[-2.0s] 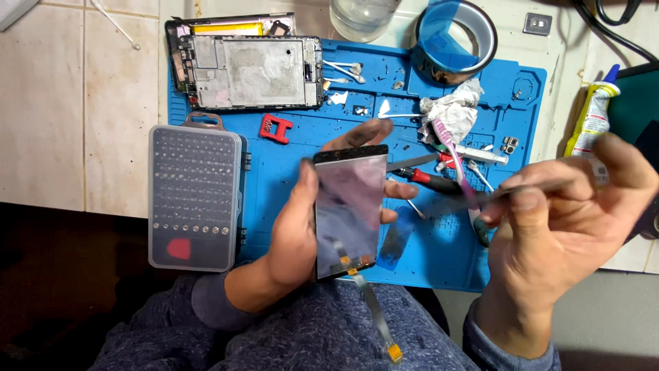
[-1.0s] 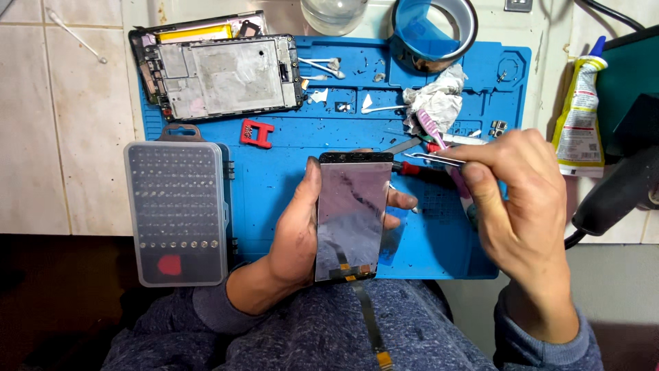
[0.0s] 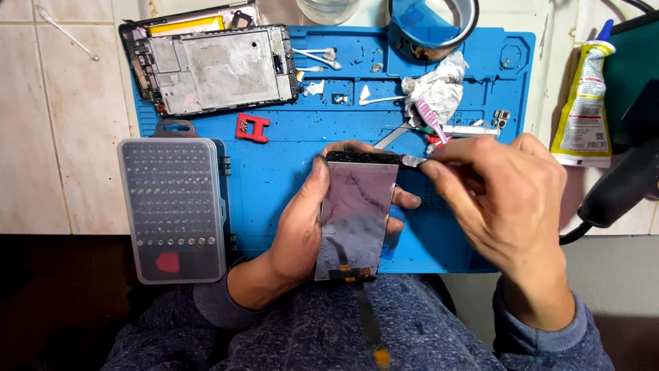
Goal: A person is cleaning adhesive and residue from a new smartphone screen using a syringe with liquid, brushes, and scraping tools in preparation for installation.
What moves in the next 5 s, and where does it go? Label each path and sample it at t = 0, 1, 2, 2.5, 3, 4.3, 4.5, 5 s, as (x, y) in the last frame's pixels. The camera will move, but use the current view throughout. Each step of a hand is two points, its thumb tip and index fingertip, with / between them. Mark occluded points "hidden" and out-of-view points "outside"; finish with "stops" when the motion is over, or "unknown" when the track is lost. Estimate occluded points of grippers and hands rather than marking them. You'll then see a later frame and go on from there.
smartphone screen with flex cable: (356, 215) (361, 221) (366, 225) (364, 226) (367, 229) stops
flat metal pry tool: (438, 165) (444, 170) (425, 176) (436, 179) (446, 178) (445, 183) (440, 182) (434, 185)
left hand: (320, 155)/(377, 153) (323, 162)/(393, 168) (332, 167)/(377, 162) (332, 173)/(377, 163) (326, 170)/(378, 163) (331, 171)/(380, 163) (329, 170)/(380, 163) (333, 172)/(387, 168)
right hand: (426, 166)/(440, 159) (438, 160)/(458, 166) (412, 169)/(432, 181) (416, 172)/(437, 184) (427, 167)/(450, 182) (419, 174)/(437, 174) (420, 178)/(438, 173) (419, 182)/(431, 175)

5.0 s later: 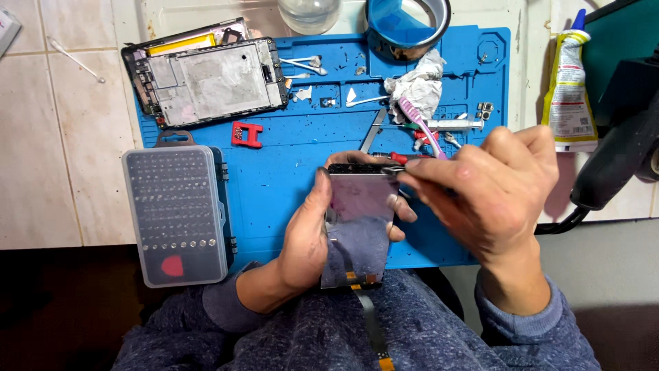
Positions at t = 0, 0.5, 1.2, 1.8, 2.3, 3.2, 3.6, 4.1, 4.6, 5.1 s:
flat metal pry tool: (416, 174) (425, 171) (426, 175) (392, 176) (387, 179) (385, 172) (382, 169) (369, 177) stops
left hand: (321, 170)/(373, 163) (321, 171)/(373, 164) (325, 174)/(379, 167) (334, 178)/(369, 164) (334, 180)/(365, 165) (332, 173)/(358, 163) (325, 169)/(355, 156) (329, 174)/(355, 163) (330, 177)/(355, 168) (331, 181)/(355, 170)
right hand: (401, 172)/(414, 166) (400, 172)/(416, 160) (408, 177)/(417, 164) (373, 172)/(386, 167) (370, 173)/(383, 168) (366, 166)/(380, 170) (367, 162)/(383, 169) (347, 168)/(367, 172) (357, 169)/(370, 173) (357, 170)/(373, 173)

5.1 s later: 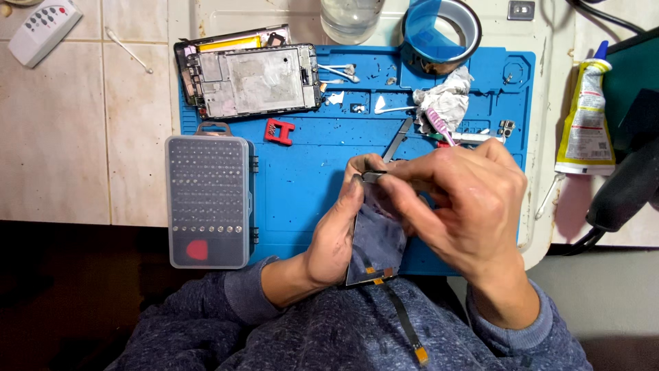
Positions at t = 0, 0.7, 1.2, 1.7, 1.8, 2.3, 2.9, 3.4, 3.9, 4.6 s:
flat metal pry tool: (398, 181) (406, 183) (402, 186) (408, 187) (410, 188) (403, 193) (429, 189) (427, 192) (439, 192) (431, 192)
left hand: (359, 182)/(382, 174) (355, 182)/(381, 172) (359, 183)/(387, 175) (356, 188)/(388, 177) (358, 187)/(390, 178) (362, 186)/(394, 180) (351, 182)/(387, 174) (358, 180)/(394, 177) (356, 177)/(393, 172) (360, 180)/(399, 175)
right hand: (387, 172)/(401, 176) (392, 175)/(403, 175) (385, 182)/(396, 172) (398, 189)/(401, 172) (396, 190)/(400, 172) (388, 188)/(397, 176) (410, 185)/(420, 174) (411, 189)/(421, 175) (425, 191)/(433, 175) (415, 196)/(423, 174)

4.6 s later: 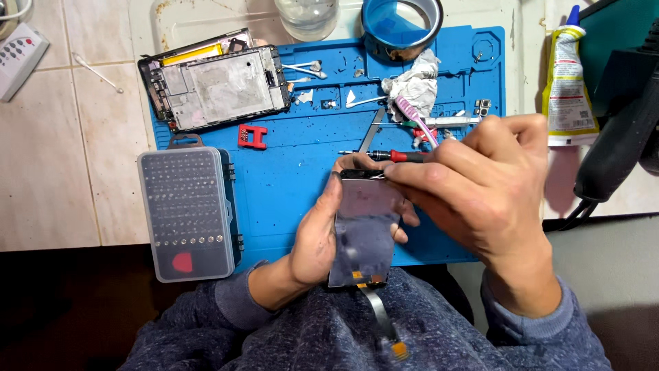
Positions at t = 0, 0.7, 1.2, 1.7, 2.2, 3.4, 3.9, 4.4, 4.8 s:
flat metal pry tool: (402, 180) (422, 172) (406, 173) (399, 164) (401, 158) (391, 178) (380, 199) (402, 188) (392, 191)
left hand: (334, 176)/(373, 167) (329, 178)/(370, 166) (334, 177)/(373, 168) (340, 170)/(418, 172) (344, 172)/(412, 170) (348, 175)/(409, 180) (345, 174)/(404, 190) (334, 172)/(393, 175) (345, 179)/(404, 208)
right hand: (385, 186)/(393, 162) (403, 165)/(414, 158) (383, 168)/(394, 163) (372, 179)/(377, 170) (383, 166)/(384, 166) (378, 172)/(367, 168) (363, 194)/(373, 168) (378, 177)/(395, 172) (360, 186)/(365, 169)

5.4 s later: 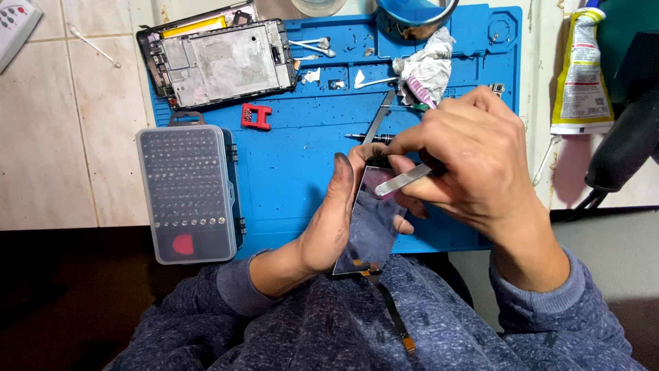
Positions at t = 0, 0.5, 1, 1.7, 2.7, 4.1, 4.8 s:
smartphone screen with flex cable: (374, 215) (377, 217) (362, 202) (325, 147) (333, 129) stops
flat metal pry tool: (408, 177) (405, 165) (425, 153) (416, 184) (418, 191) (401, 189) (385, 193)
left hand: (341, 159)/(401, 155) (342, 160)/(406, 158) (321, 137)/(380, 140) (249, 105)/(336, 68) (279, 102)/(368, 82) (284, 109)/(358, 85) (289, 105)/(365, 90)
right hand: (383, 153)/(400, 152) (378, 164)/(371, 154) (411, 136)/(415, 141) (395, 189)/(398, 202) (411, 191)/(425, 178) (397, 186)/(428, 189) (382, 187)/(414, 195)

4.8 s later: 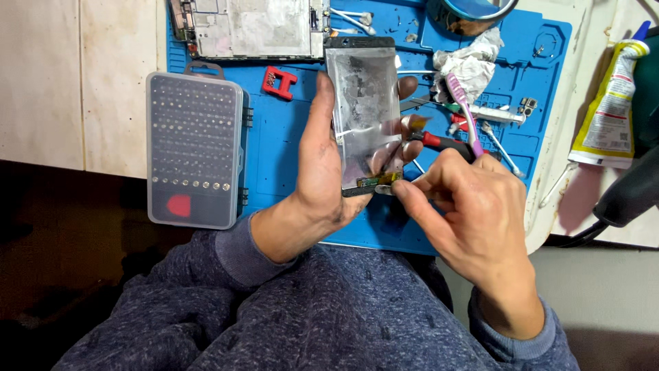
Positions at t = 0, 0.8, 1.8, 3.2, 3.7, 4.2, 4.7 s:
smartphone screen with flex cable: (364, 116) (355, 114) (346, 111) (336, 100) (331, 98) (339, 99) (331, 97)
flat metal pry tool: (404, 191) (405, 188) (376, 196) (401, 177) (382, 187) (376, 189) (371, 193)
left hand: (326, 79)/(408, 79) (308, 79)/(399, 74) (295, 83)/(389, 74) (277, 85)/(370, 56) stops
right hand: (402, 184)/(432, 198) (400, 183)/(433, 194) (373, 189)/(399, 199) (403, 181)/(411, 189) (388, 191)/(394, 200) (378, 194)/(389, 205) (370, 200)/(378, 209)

